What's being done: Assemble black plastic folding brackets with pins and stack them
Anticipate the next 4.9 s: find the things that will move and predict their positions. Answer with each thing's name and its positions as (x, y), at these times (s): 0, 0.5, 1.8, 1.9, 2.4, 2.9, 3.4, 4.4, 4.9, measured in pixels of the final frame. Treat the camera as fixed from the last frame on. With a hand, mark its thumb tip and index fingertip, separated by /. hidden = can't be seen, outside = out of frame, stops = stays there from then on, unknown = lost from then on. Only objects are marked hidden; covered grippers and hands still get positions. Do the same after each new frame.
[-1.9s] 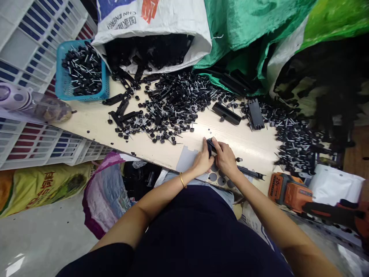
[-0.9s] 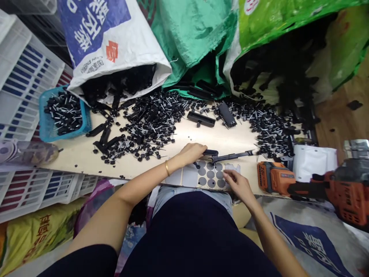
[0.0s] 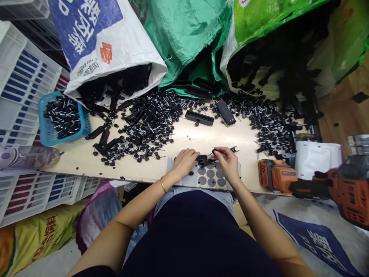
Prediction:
black folding bracket: (208, 159) (206, 160) (213, 157) (213, 160) (212, 161) (208, 160) (208, 159) (206, 160) (195, 184)
black-headed metal pin: (215, 152) (208, 155) hidden hidden hidden hidden hidden hidden hidden
left hand: (195, 161)/(199, 154) (195, 159)/(199, 154) (208, 172)/(206, 169) (213, 175)/(209, 172) (201, 156)/(209, 171) (198, 155)/(208, 163) (200, 156)/(209, 158) (197, 167)/(203, 149) (198, 192)/(198, 177)
right hand: (215, 151)/(216, 149) (209, 155)/(205, 154) (215, 143)/(210, 154) (215, 143)/(211, 155) (214, 147)/(208, 158) (209, 145)/(204, 157) (212, 145)/(205, 154) (210, 166)/(214, 159) (203, 185)/(208, 196)

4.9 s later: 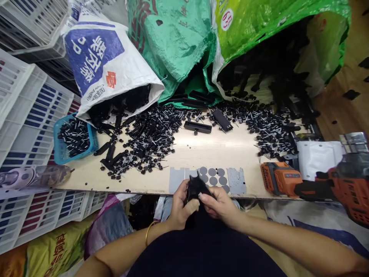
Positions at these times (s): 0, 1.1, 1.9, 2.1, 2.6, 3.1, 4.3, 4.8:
black folding bracket: (196, 192) (202, 127) (198, 126) stops
black plastic channel bar: hidden (218, 110) (210, 163) (207, 166) stops
short black plastic link: hidden hidden (152, 129) (193, 163) (192, 162) (193, 156) (202, 163) (201, 160)
left hand: (198, 201)/(198, 185) (209, 131)/(209, 120) (158, 129)/(157, 127) (190, 162)/(187, 164) (191, 173)/(196, 162) (194, 158)/(192, 150) (202, 162)/(205, 155) (205, 164)/(207, 160)
right hand: (202, 193)/(209, 204) (214, 111)/(218, 104) (206, 167)/(215, 164) (206, 170)/(211, 169) (206, 170)/(207, 162) (206, 169)/(208, 159) (208, 169)/(207, 159) (207, 169)/(205, 158)

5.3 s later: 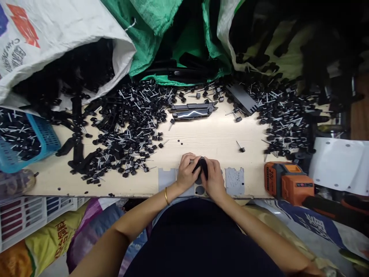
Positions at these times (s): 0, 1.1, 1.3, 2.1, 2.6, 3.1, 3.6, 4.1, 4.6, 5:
black plastic channel bar: (204, 168) (203, 175) (201, 172) (202, 169) (198, 182) (204, 192) (202, 187) (195, 165) (194, 161) (194, 166)
short black plastic link: (197, 165) (186, 166) (185, 165) (186, 202) (189, 211) (192, 221) (195, 233) (187, 208) (181, 190) (178, 178)
black forked bracket arm: hidden hidden hidden (244, 159) (223, 150) (233, 160) (237, 164) (225, 163) (220, 163) (227, 167)
black-headed metal pin: (241, 148) (241, 148) (241, 148) (241, 148) (241, 148) (241, 148) (241, 148) (241, 148) (241, 148) (245, 134)
left hand: (199, 163)/(203, 157) (189, 164)/(192, 158) (189, 163)/(190, 156) (198, 176)/(197, 171) (200, 192)/(201, 185) (200, 199)/(201, 192) (198, 191)/(200, 184) (194, 171)/(197, 163) (200, 169)/(202, 161) (162, 150)/(168, 143)
right hand: (204, 171)/(202, 156) (259, 55)/(269, 45) (264, 47)/(259, 48) (240, 169)/(233, 180) (212, 167)/(213, 178) (223, 176)/(217, 186) (226, 174)/(218, 181) (203, 175)/(204, 163) (223, 150)/(225, 141) (243, 131)/(245, 128)

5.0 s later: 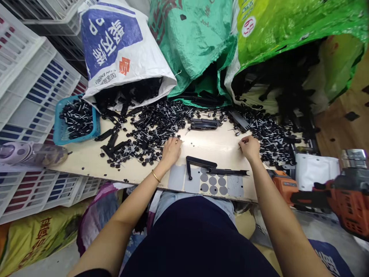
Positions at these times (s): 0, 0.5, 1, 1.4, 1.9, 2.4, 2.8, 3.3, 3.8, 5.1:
black plastic channel bar: (202, 162) (202, 162) (203, 165) (202, 164) (197, 162) (199, 161) (197, 160) (202, 160) (216, 169) (204, 180)
short black plastic link: (189, 169) (189, 169) (189, 173) (188, 171) (188, 168) (189, 164) (188, 165) (190, 167) (211, 194) (205, 202)
black forked bracket arm: (228, 172) (230, 172) (231, 172) (231, 173) (228, 169) (228, 170) (227, 170) (229, 170) (243, 151) (233, 148)
black-headed metal pin: (241, 145) (223, 162) hidden hidden hidden hidden hidden hidden hidden hidden
black-headed metal pin: (179, 139) (184, 155) hidden hidden hidden hidden hidden hidden hidden hidden
left hand: (179, 147)/(184, 143) (182, 155)/(186, 154) (187, 159)/(191, 156) (188, 160)/(192, 158) (192, 175)/(185, 160) (191, 169)/(183, 156) (191, 170)/(182, 156) (193, 164)/(189, 150) (214, 173)/(213, 168) (211, 164)/(215, 168)
right hand: (240, 142)/(241, 140) (218, 161)/(221, 159) (215, 173)/(214, 164) (215, 176)/(215, 165) (200, 172)/(192, 157) (199, 166)/(186, 156) (202, 169)/(193, 157) (204, 174)/(199, 170) (235, 149)/(229, 155) (225, 148)/(216, 158)

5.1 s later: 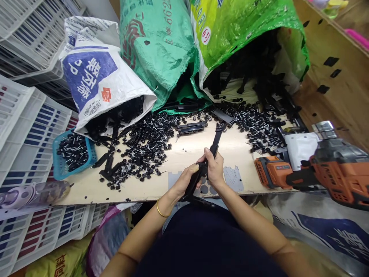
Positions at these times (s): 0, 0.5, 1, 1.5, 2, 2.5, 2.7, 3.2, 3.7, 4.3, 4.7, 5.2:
black plastic channel bar: (194, 182) (196, 174) (194, 164) (189, 201) (198, 174) (194, 138) (194, 137) (197, 132) (193, 134) stops
short black plastic link: (200, 202) (201, 192) hidden hidden hidden hidden hidden hidden hidden hidden hidden hidden
black forked bracket arm: (215, 145) (217, 141) (213, 150) (207, 204) (208, 166) hidden hidden hidden hidden hidden hidden hidden
black plastic channel bar: hidden hidden hidden hidden hidden (222, 115) (221, 111) (214, 166) (202, 154) (205, 166) (198, 169) (200, 169)
left hand: (198, 165)/(206, 167) (198, 169)/(203, 156) (197, 169)/(197, 158) (196, 216)/(196, 196) (206, 178)/(200, 159) (208, 146)/(203, 128) (207, 138)/(199, 122) (193, 133)/(188, 120) (149, 130)/(146, 128) (190, 167)/(187, 166) (192, 167)/(191, 162) (194, 169)/(194, 164)
right hand: (206, 147)/(203, 158) (208, 143)/(207, 152) (221, 147)/(230, 140) (201, 215)/(216, 216) (210, 164)/(194, 164) (222, 121)/(226, 116) (223, 113)/(224, 112) (220, 170)/(221, 168) (201, 148)/(202, 136) (206, 170)/(208, 161) (199, 172)/(197, 163) (199, 171)/(197, 162)

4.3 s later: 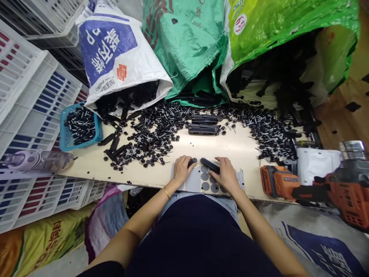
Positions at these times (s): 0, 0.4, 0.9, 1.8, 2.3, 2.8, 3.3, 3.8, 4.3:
black plastic channel bar: (210, 165) (203, 166) (205, 166) (204, 167) (203, 168) (201, 163) (200, 159) (205, 157) (204, 168)
short black plastic link: (192, 162) (196, 162) (198, 163) (200, 164) (199, 165) (189, 155) (188, 152) (190, 173) (202, 196)
black forked bracket arm: hidden hidden hidden hidden hidden hidden (254, 91) (235, 155) (232, 149)
left hand: (195, 163)/(192, 162) (197, 163)/(197, 158) (199, 166)/(200, 161) (200, 165)/(201, 161) (203, 164)/(204, 160) (189, 153)/(191, 147) (190, 152)/(191, 145) (200, 161)/(201, 157) (206, 174)/(206, 172)
right hand: (211, 169)/(214, 160) (203, 170)/(202, 160) (203, 168)/(202, 159) (204, 170)/(203, 159) (204, 171)/(202, 158) (250, 107)/(255, 102) (257, 84)/(259, 85) (224, 162)/(225, 164) (219, 158)/(218, 162)

